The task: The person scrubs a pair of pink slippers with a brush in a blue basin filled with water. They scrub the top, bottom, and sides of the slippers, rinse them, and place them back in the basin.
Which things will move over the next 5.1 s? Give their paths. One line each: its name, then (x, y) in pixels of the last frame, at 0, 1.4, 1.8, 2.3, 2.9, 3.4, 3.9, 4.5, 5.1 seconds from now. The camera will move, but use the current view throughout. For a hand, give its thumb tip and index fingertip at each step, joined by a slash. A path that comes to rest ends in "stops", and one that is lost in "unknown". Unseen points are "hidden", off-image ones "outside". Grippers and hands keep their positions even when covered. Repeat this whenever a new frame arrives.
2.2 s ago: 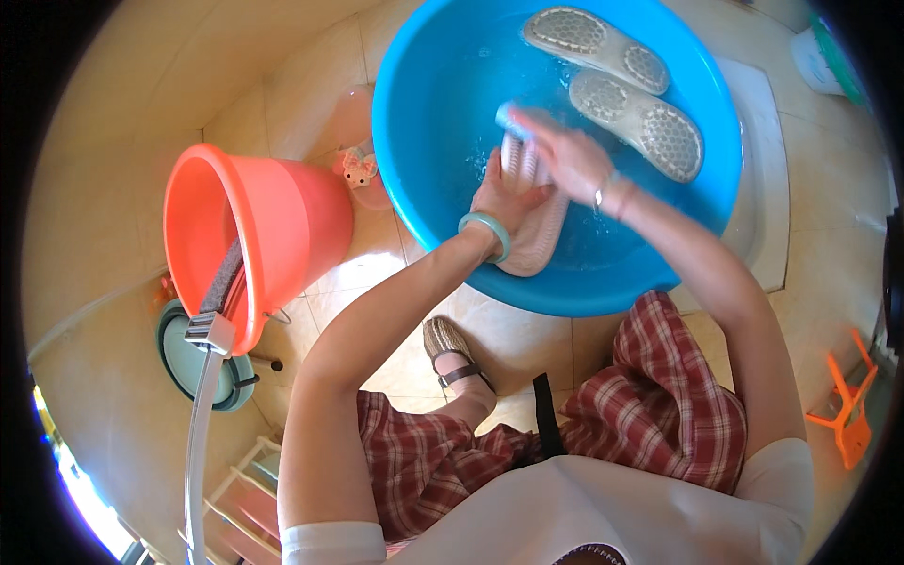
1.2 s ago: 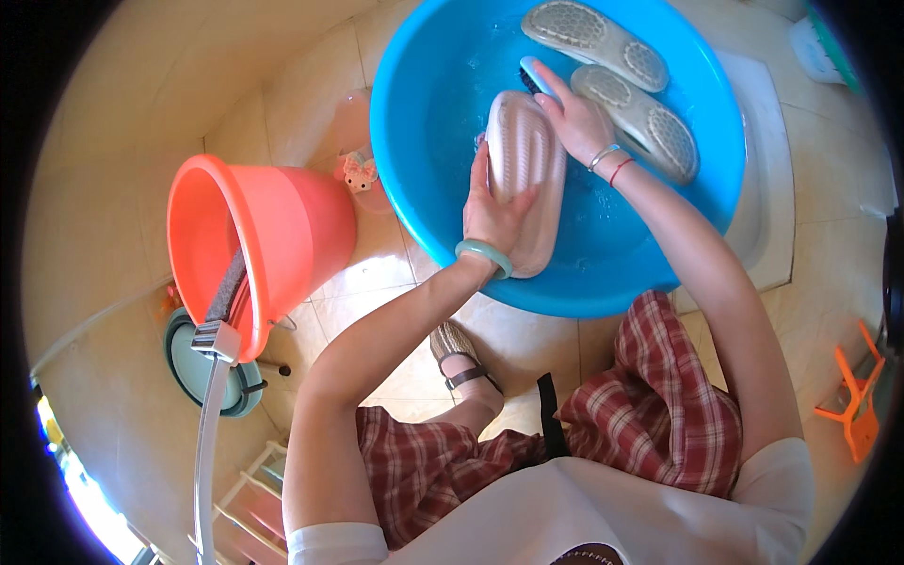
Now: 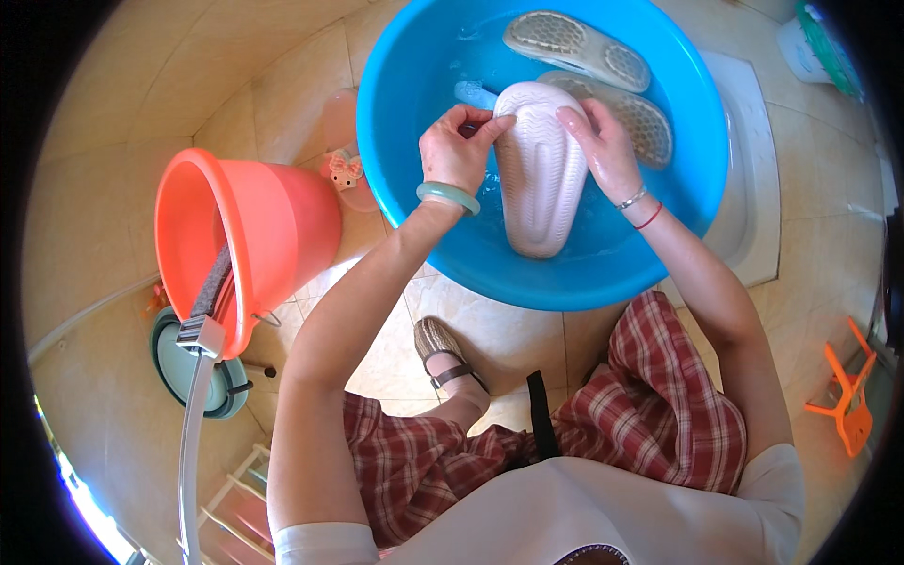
pale pink slipper with bunny charm: (541, 167) (550, 168) (575, 123) stops
left hand: (507, 118)/(491, 120) (495, 131)/(504, 141) (540, 127)/(545, 135) (705, 70)/(704, 58) (727, 75)/(723, 72) (634, 49)/(651, 74) (580, 68)/(628, 94) unknown
right hand: (559, 114)/(564, 109) (566, 110)/(573, 100) (556, 133)/(555, 126) (728, 72)/(727, 71) (768, 108)/(743, 98) (692, 81)/(691, 71) (667, 72)/(656, 63) unknown

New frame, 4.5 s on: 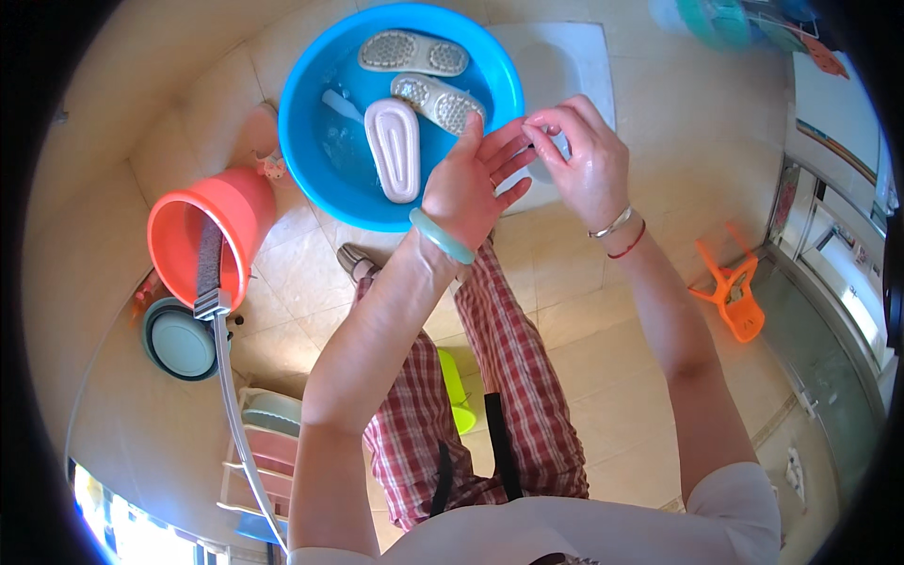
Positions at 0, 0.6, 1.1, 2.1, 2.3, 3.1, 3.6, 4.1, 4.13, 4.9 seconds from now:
left hand: (469, 113)/(525, 125) (634, 98)/(643, 110) (754, 74)/(746, 74) (738, 69)/(732, 74) (731, 62)/(725, 68) (498, 115)/(478, 110) (455, 153)/(441, 147) (476, 161)/(450, 121) (479, 150)/(449, 116) (465, 308)/(457, 303)
right hand: (530, 129)/(537, 126) (745, 87)/(739, 88) (750, 22)/(753, 23) (740, 17)/(727, 12) (748, 23)/(731, 16) (514, 97)/(500, 94) (467, 127)/(463, 122) (499, 149)/(493, 139) (498, 143)/(492, 135) (586, 284)/(589, 283)

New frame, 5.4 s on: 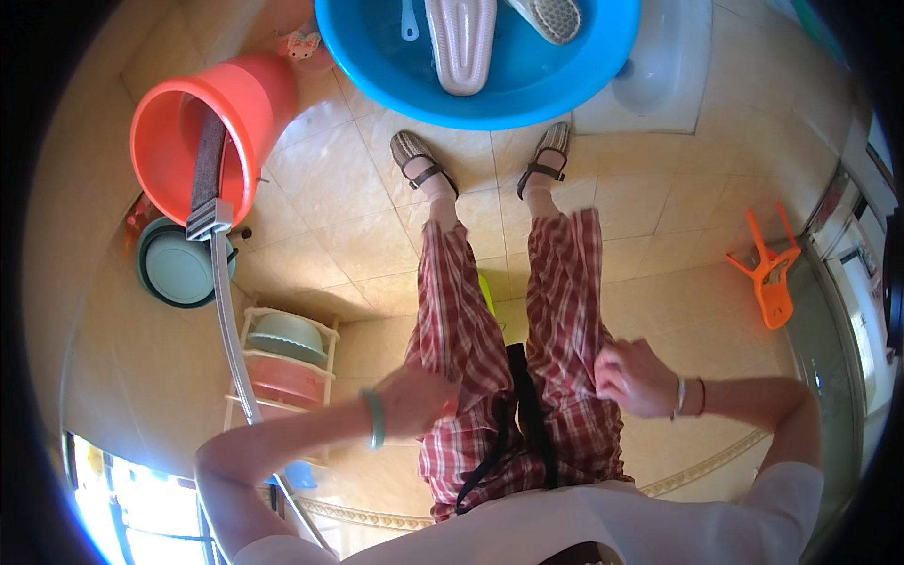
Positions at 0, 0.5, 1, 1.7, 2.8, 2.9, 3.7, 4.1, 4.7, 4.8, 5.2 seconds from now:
pale pink slipper with bunny charm: (462, 34) (462, 34) (462, 34) (465, 2) (444, 22) (444, 24) (441, 22) (445, 21) (452, 23) stops
light blue scrub brush: (408, 17) (408, 17) (408, 17) outside (427, 21) (427, 23) (410, 15) (407, 0) (427, 34) outside (412, 23)
left hand: (453, 411)/(447, 403) (468, 470)/(465, 468) (465, 358)/(454, 368) (508, 50)/(490, 7) (473, 28)/outside (473, 30)/outside (464, 31)/outside (471, 29)/outside (475, 31)/outside (474, 35)/outside (481, 27)/outside
right hand: (601, 389)/(609, 387) (600, 443)/(605, 435) (676, 349)/(659, 361) outside (456, 19)/(433, 2) (451, 21)/(426, 5) (442, 14)/(416, 2) outside (466, 36)/(433, 22) outside (451, 20)/(423, 10)

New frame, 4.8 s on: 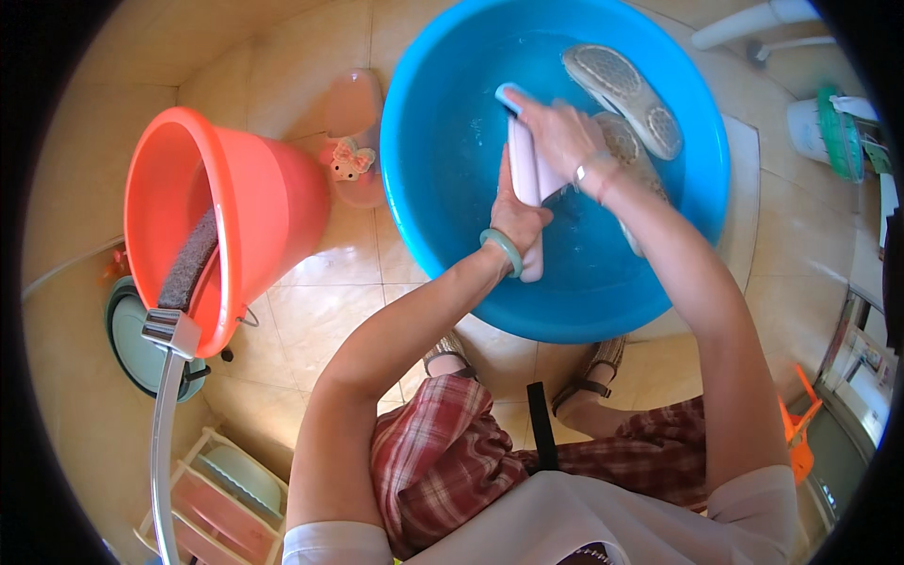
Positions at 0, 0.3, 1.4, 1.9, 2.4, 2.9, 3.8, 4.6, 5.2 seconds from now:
pale pink slipper with bunny charm: (528, 186) (526, 195) (507, 174) (512, 185) (520, 188) (513, 188) (502, 172) (504, 180) (510, 153)
light blue scrub brush: (521, 109) (517, 168) (527, 172) (510, 157) (509, 129) (487, 116) (535, 98) (485, 127) (542, 140)
left hand: (546, 212)/(508, 141) (556, 203)/(515, 147) (540, 173)/(492, 132) (557, 188)/(502, 140) (563, 185)/(510, 139) (544, 199)/(502, 153) (541, 166)/(502, 110) (505, 142)/(487, 118) (510, 174)/(487, 110)
right hand: (528, 123)/(508, 103) (535, 185)/(506, 162) (537, 200)/(523, 161) (520, 172)/(508, 135) (524, 147)/(509, 114) (496, 131)/(489, 112) (538, 102)/(535, 69) (490, 143)/(470, 112) (540, 132)/(535, 115)

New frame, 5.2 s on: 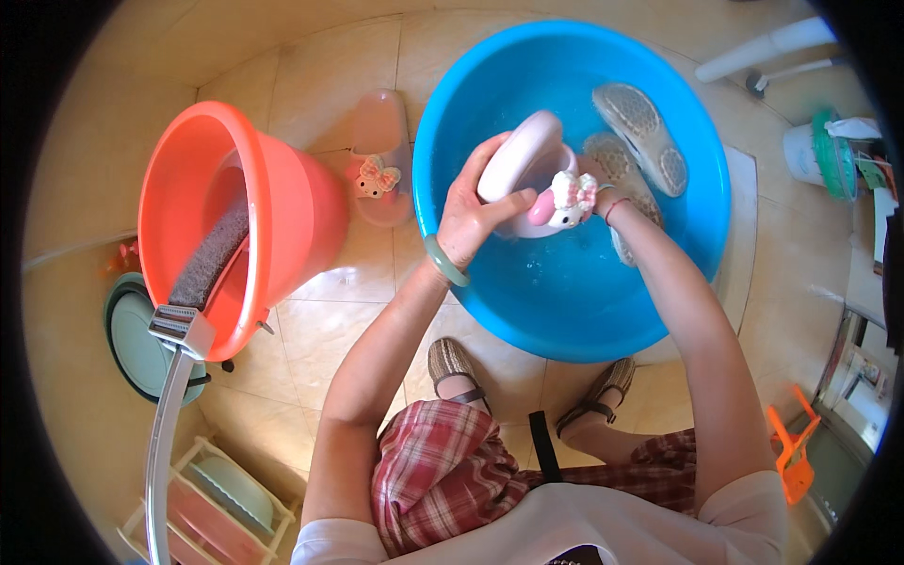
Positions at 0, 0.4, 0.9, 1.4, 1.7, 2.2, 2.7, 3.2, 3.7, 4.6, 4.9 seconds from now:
pale pink slipper with bunny charm: (534, 179) (537, 211) (547, 251) (523, 198) (516, 211) (517, 187) (530, 162) (499, 135) (524, 177) (512, 162) (518, 187)
light blue scrub brush: (566, 168) (604, 181) (557, 203) (585, 256) (554, 237) (561, 207) (571, 194) (551, 193) (556, 144) (532, 164) (540, 140)
left hand: (536, 198)/(514, 138) (541, 211)/(531, 172) (536, 226)/(539, 197) (491, 128)/(478, 126) (497, 163)/(462, 166) (465, 149)/(473, 166) (534, 185)/(499, 153) (561, 107)/(541, 124) (489, 132)/(520, 124) (485, 117)/(505, 118) (495, 122)/(518, 123)
right hand: (555, 162)/(550, 146) (607, 198)/(592, 150) (559, 224)/(527, 186) (557, 192)/(563, 167) (555, 199)/(559, 186) (558, 182)/(572, 166) (557, 195)/(582, 159) (546, 200)/(549, 164) (550, 151)/(554, 121) (528, 175)/(530, 142) (538, 141)/(540, 116)

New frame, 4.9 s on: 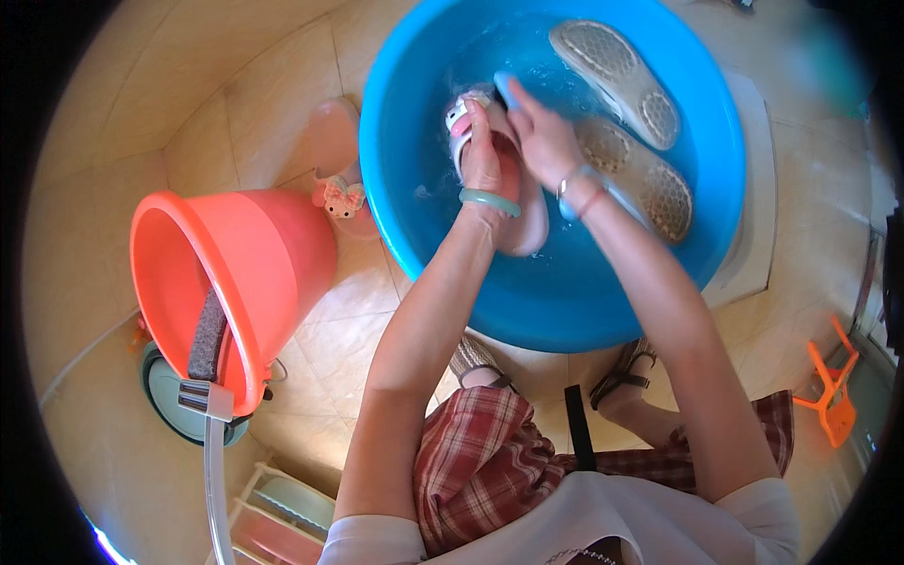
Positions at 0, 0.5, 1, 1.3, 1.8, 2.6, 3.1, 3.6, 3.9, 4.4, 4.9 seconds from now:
pale pink slipper with bunny charm: (503, 167) (505, 176) (493, 159) (509, 173) (492, 159) (498, 160) (478, 144) (481, 146) (472, 138) (484, 152) (477, 148)
light blue scrub brush: (517, 107) (524, 126) (514, 151) (522, 109) (521, 149) (525, 115) (551, 133) (544, 98) (549, 83) (538, 87) (554, 94)
left hand: (459, 102)/(489, 94) (453, 108)/(492, 101) (441, 112)/(486, 100) (452, 116)/(496, 99) (431, 116)/(478, 95) (424, 116)/(470, 95) (438, 111)/(482, 97) (506, 124)/(516, 108) (504, 120)/(510, 105) (477, 107)/(515, 102) (474, 116)/(490, 102)
right hand: (514, 110)/(511, 80) (517, 124)/(516, 90) (513, 163)/(509, 123) (517, 112)/(515, 80) (518, 161)/(520, 117) (523, 125)/(525, 89) (538, 102)/(552, 83) (523, 93)/(532, 53) (516, 106)/(541, 56) (555, 130)/(522, 68) (546, 106)/(546, 79)

